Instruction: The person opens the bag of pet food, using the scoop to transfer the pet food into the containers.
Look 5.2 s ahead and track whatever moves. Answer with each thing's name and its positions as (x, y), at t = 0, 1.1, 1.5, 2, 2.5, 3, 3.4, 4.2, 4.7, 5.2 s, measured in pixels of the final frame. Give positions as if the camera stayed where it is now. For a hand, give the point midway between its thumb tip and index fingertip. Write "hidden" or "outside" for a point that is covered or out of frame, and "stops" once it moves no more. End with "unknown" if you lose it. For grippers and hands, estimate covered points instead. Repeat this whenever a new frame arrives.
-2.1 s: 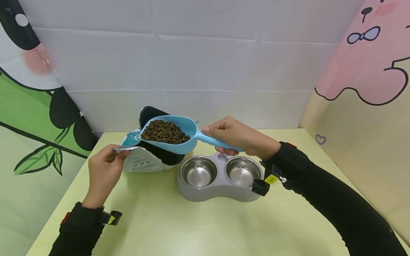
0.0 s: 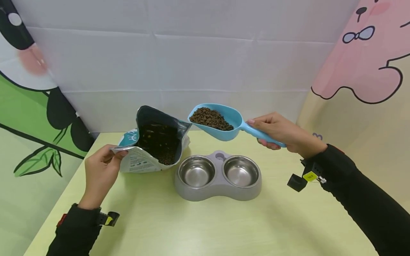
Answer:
light blue plastic scoop: (225, 123) (255, 138) (261, 145) (266, 158) (266, 165) (264, 167) (263, 167) (269, 166) (271, 164) (271, 162)
right hand: (243, 128) (270, 144) (278, 150) (280, 159) (280, 166) (275, 166) (273, 165) (277, 164) (280, 163) (279, 161)

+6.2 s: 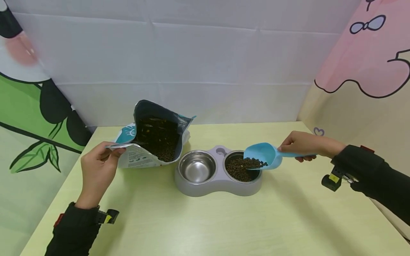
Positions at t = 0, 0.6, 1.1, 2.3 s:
light blue plastic scoop: (268, 156) (269, 153) (266, 143) (238, 133)
right hand: (273, 153) (272, 150) (272, 143) (254, 134)

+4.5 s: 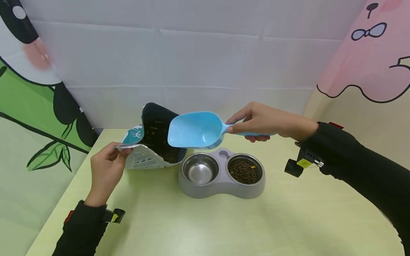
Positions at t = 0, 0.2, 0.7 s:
light blue plastic scoop: (206, 131) (202, 131) (192, 131)
right hand: (221, 131) (216, 132) (204, 132)

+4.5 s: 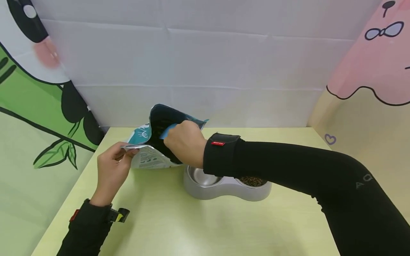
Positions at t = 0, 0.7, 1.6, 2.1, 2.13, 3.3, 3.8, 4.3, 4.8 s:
light blue plastic scoop: (167, 132) hidden (176, 145) (178, 147) (178, 147) (177, 149) (176, 149) (174, 149) (170, 148)

